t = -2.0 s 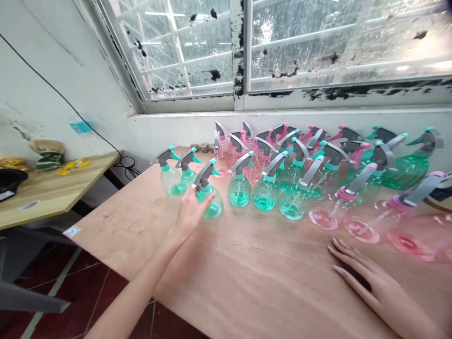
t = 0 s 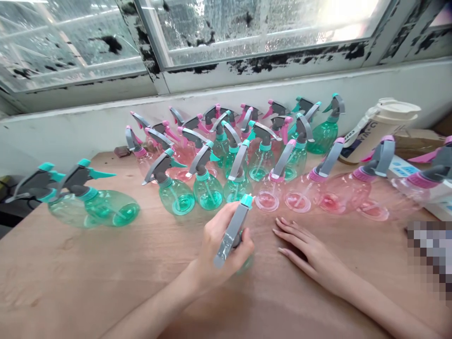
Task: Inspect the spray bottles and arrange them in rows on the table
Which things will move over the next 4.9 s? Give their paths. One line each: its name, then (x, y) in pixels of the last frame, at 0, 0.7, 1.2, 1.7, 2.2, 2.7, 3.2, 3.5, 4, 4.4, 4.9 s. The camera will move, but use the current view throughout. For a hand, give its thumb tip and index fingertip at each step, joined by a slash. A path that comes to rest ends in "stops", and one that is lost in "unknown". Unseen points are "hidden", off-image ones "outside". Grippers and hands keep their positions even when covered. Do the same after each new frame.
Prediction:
left hand: (248, 230)/(254, 209) (248, 228)/(253, 204) (243, 231)/(249, 225) (241, 233)/(248, 210) (241, 233)/(247, 214) (240, 231)/(248, 224) (241, 230)/(244, 213) stops

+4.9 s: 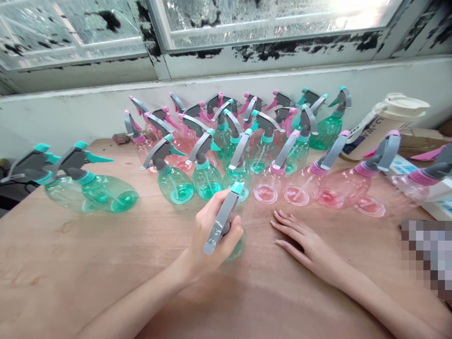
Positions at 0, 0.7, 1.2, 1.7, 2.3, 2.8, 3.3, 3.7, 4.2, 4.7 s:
green spray bottle with grey head: (230, 234) (230, 234) (228, 233) (203, 227) (140, 204) (144, 189) (139, 187) stops
green spray bottle with grey head: (173, 179) (173, 179) (173, 179) (173, 179) (173, 179) (173, 179) (173, 179) (176, 185) (175, 213) (220, 258)
left hand: (237, 218)/(242, 200) (236, 218)/(244, 204) (240, 217)/(238, 199) (213, 218)/(209, 199) (132, 184)/(136, 182) (138, 167)/(138, 165) (121, 206)/(101, 194) (173, 184)/(161, 172) (174, 207)/(167, 201) (235, 280)/(211, 221)
right hand: (281, 243)/(270, 222) (281, 243)/(270, 223) (281, 243)/(270, 223) (281, 245)/(270, 225) (283, 248)/(273, 228) (286, 248)/(276, 227) (289, 246)/(278, 226) (285, 246)/(275, 225) (280, 246)/(270, 227) (280, 244)/(269, 226)

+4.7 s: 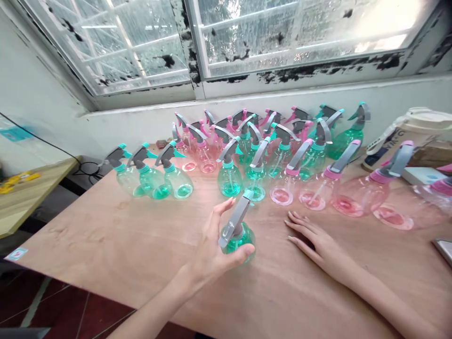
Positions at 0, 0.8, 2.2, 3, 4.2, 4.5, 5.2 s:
green spray bottle with grey head: (239, 234) (247, 222) (249, 215) stops
left hand: (250, 246)/(234, 202) (261, 203)/(262, 202) (259, 195)/(262, 195) (262, 199)/(266, 188) (264, 200)/(265, 190) (264, 199)/(266, 190) (262, 199)/(266, 194)

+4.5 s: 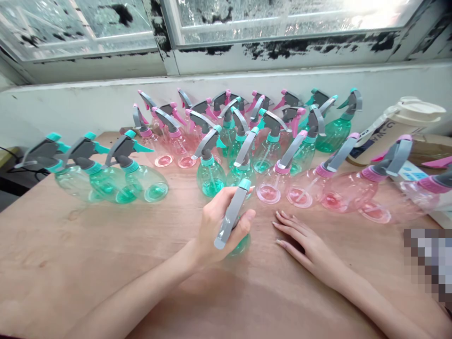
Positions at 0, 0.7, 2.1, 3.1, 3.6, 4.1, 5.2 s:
green spray bottle with grey head: (237, 228) (236, 228) (238, 231) (235, 243) (230, 236) (168, 198) (174, 176)
left hand: (251, 212)/(253, 198) (249, 212)/(254, 203) (251, 216)/(257, 203) (261, 245)/(239, 196) (232, 235)/(226, 227) (166, 188)/(154, 184) (169, 194)/(162, 187)

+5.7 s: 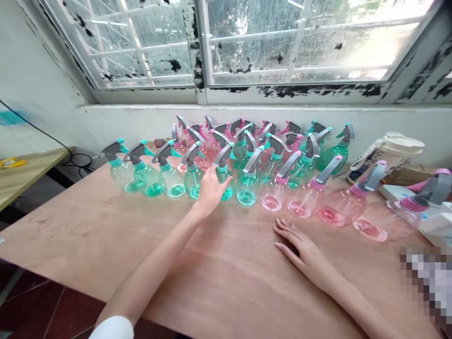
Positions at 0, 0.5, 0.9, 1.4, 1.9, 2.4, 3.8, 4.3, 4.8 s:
green spray bottle with grey head: (224, 180) (221, 224) (229, 233) (233, 230) (241, 221) (244, 215) (243, 215) (242, 216) (240, 218)
left hand: (230, 178)/(221, 167) (228, 227)/(219, 211) (241, 233)/(232, 192) (252, 222)/(255, 204) (257, 210)/(258, 200) (253, 207)/(260, 190) (250, 207)/(258, 192) (250, 209)/(261, 192) (248, 207)/(253, 203)

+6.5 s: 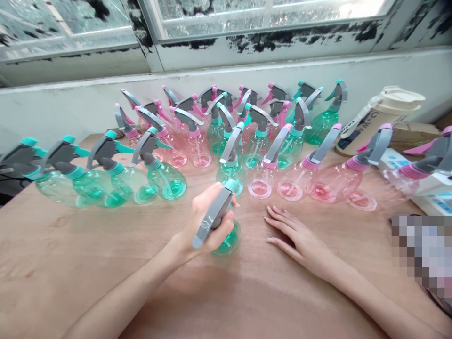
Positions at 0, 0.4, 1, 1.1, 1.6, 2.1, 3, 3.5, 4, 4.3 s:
green spray bottle with grey head: (222, 229) (224, 227) (224, 227) (224, 227) (223, 227) (225, 229) (196, 205) (198, 181) (199, 176) (196, 176)
left hand: (234, 212)/(237, 208) (234, 214)/(240, 189) (233, 214)/(242, 195) (233, 214)/(241, 197) (234, 211)/(241, 201) (236, 211)/(243, 196) (202, 187)/(201, 182) (209, 163)/(206, 162) stops

